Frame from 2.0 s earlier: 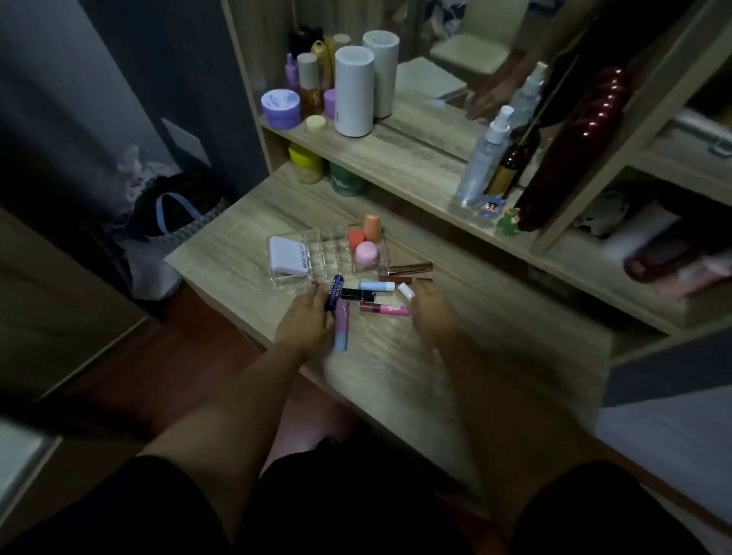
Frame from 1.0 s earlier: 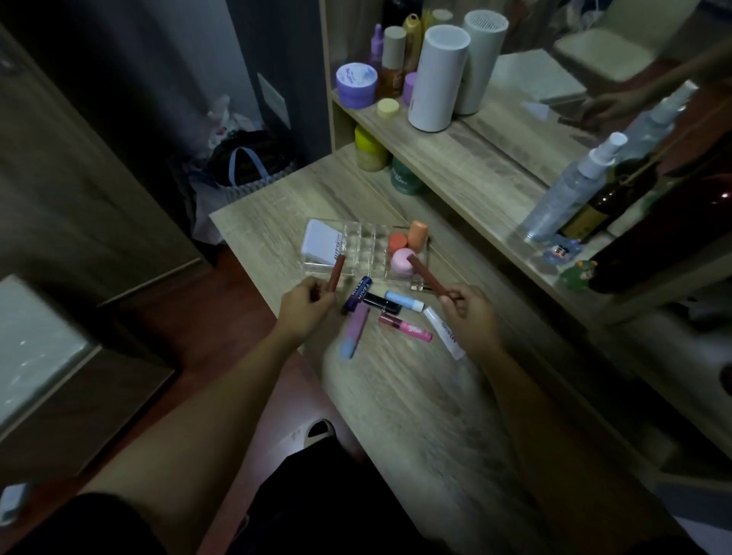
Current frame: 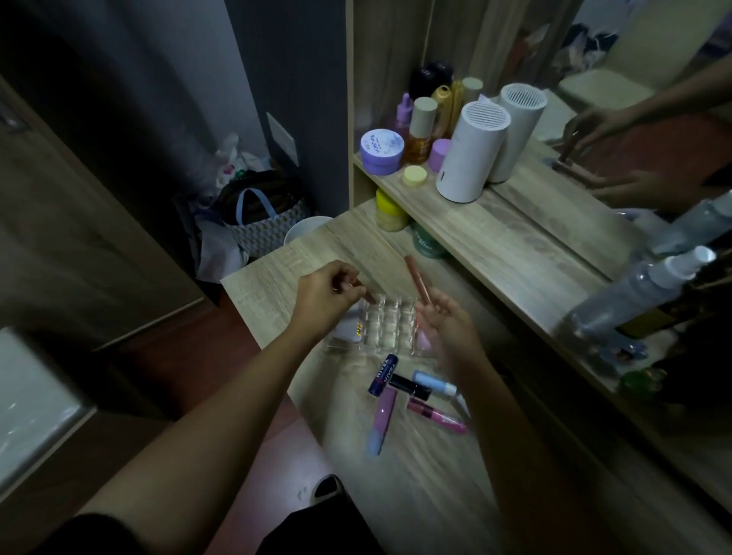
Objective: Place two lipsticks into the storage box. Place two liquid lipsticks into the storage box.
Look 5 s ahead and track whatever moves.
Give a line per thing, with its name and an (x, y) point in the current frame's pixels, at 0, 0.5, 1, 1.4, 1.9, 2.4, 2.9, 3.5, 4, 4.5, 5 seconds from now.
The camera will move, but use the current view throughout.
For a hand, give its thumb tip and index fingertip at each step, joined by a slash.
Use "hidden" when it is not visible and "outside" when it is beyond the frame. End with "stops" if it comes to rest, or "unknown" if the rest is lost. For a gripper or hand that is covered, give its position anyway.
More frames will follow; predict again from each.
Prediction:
slim brown lipstick: (359, 291) (362, 277) (368, 270) (368, 277) (372, 290) (376, 290) (382, 300) stops
slim brown lipstick: (417, 281) (416, 278) (402, 289) (404, 278) (397, 292) (395, 292) (402, 307) stops
purple and blue lip gloss tube: (381, 421) (381, 421) (381, 421) (381, 421) (381, 421) (381, 421) (381, 421) (386, 417) (370, 363) (365, 314) (372, 314)
lip gloss with ornate silver cap: hidden hidden hidden hidden hidden hidden hidden (458, 370) (455, 334) (422, 297) (413, 299)
left hand: (360, 288)/(355, 271) (351, 280)/(344, 283) (366, 292)/(366, 277) (379, 294)/(374, 282) (376, 302)/(373, 288) (377, 301)/(375, 284) (372, 346)/(364, 333) (395, 428)/(377, 424) (367, 363)/(354, 347) (373, 320)/(366, 304) (375, 322)/(371, 311)
right hand: (422, 309)/(420, 295) (422, 292)/(408, 301) (400, 295)/(401, 283) (401, 291)/(403, 278) (393, 307)/(395, 295) (394, 304)/(397, 287) (436, 340)/(438, 323) (481, 387)/(475, 374) (449, 349)/(450, 329) (423, 308)/(424, 295) (411, 310)/(416, 298)

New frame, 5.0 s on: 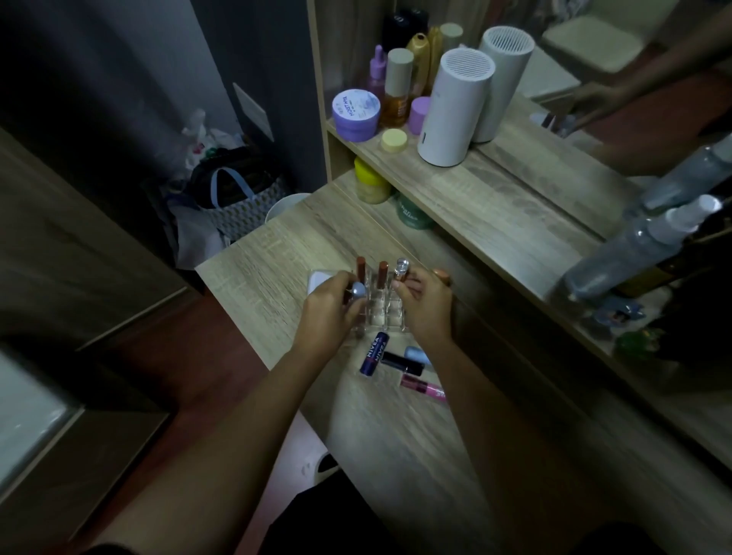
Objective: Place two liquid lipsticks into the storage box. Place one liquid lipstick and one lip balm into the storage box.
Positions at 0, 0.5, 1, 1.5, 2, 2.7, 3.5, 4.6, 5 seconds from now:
purple and blue lip gloss tube: (357, 293) (380, 311) (360, 288) stops
lip gloss with ornate silver cap: (400, 274) (422, 293) (400, 266) stops
pink lip gloss tube: (424, 388) (424, 388) (424, 388) (434, 390) (429, 405) (386, 302) hidden (380, 291) (380, 291)
white squeeze tube of lip balm: (487, 416) (487, 416) (487, 416) (479, 397) (488, 411) (436, 310) (403, 299) (396, 292) (396, 292)
light blue lip balm stick: (419, 357) (419, 357) (419, 357) (419, 357) (419, 357) (419, 357) (419, 357) (435, 368) (427, 351)
left hand: (361, 300)/(356, 289) (395, 338)/(382, 308) (387, 353)/(382, 335) (420, 400)/(423, 381) (422, 410)/(421, 388) (374, 308)/(375, 295) (380, 292)/(372, 282) (368, 379)/(365, 370) (375, 360)/(359, 346)
right hand: (399, 285)/(403, 272) (440, 319)/(448, 294) (467, 346)/(467, 328) (474, 395)/(476, 384) (483, 414)/(486, 404) (447, 310)/(445, 295) (410, 298)/(410, 289) (440, 378)/(441, 370) (426, 370)/(434, 345)

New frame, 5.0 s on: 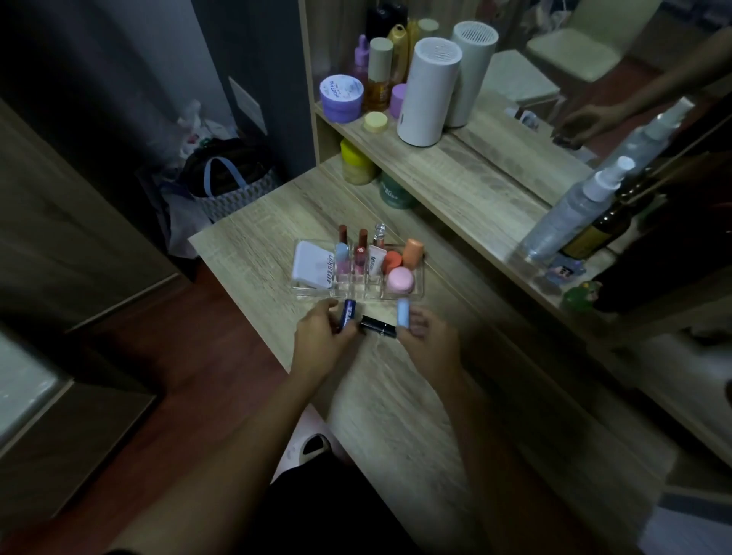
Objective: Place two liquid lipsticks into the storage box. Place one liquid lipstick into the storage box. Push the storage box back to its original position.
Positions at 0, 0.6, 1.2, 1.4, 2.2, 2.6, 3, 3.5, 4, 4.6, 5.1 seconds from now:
clear acrylic storage box: (358, 271) (358, 271) (358, 271) (358, 271) (358, 271) (358, 271) (358, 271) (358, 271) (358, 273) (361, 282) (405, 325)
slim brown lipstick: (343, 235) (343, 235) (343, 235) (343, 235) (343, 235) (343, 235) (343, 235) (343, 235) (343, 236) (348, 244) (404, 285)
slim brown lipstick: (363, 238) (363, 238) (363, 238) (363, 238) (363, 238) (363, 238) (363, 238) (363, 238) (364, 240) (368, 250) (425, 294)
purple and blue lip gloss tube: (342, 256) (342, 256) (342, 256) (342, 256) (342, 256) (342, 256) (342, 256) (342, 256) (343, 256) (347, 265) (396, 304)
lip gloss with ornate silver cap: (379, 235) (379, 235) (379, 235) (379, 235) (379, 235) (379, 235) (379, 235) (379, 235) (380, 237) (386, 249) (443, 297)
pink lip gloss tube: (360, 256) (360, 256) (360, 256) (360, 256) (360, 256) (360, 256) (360, 256) (360, 256) (360, 258) (364, 267) (415, 315)
white squeeze tube of lip balm: (375, 260) (375, 260) (375, 260) (375, 260) (375, 260) (375, 260) (375, 260) (375, 260) (376, 259) (380, 271) (431, 324)
navy blue lip balm stick: (347, 314) (339, 271) (340, 278) (340, 278) (340, 278) (340, 278) (340, 278) (340, 278) (341, 277) (342, 286) (386, 331)
light blue lip balm stick: (403, 314) (360, 276) (358, 280) (358, 280) (358, 280) (358, 280) (358, 280) (358, 280) (359, 279) (360, 289) (403, 337)
black lipstick tube: (379, 327) (379, 327) (379, 327) (379, 327) (381, 294) (377, 281) (376, 281) (376, 278) (374, 281) (376, 291) (421, 344)
left hand: (354, 318)/(340, 307) (341, 277)/(334, 270) (339, 290)/(333, 278) (336, 305)/(329, 299) (349, 344)/(339, 323) (347, 340)/(339, 319) (344, 346)/(339, 318) (334, 335)/(330, 320) (319, 300)/(297, 272) (326, 300)/(305, 262) (365, 342)/(360, 295)
right hand: (400, 329)/(408, 308) (357, 287)/(363, 272) (373, 296)/(374, 274) (399, 315)/(395, 294) (377, 305)/(379, 287) (378, 291)/(380, 273) (381, 292)/(384, 277) (383, 288)/(391, 268) (381, 307)/(415, 266) (384, 312)/(416, 280) (425, 372)/(468, 349)

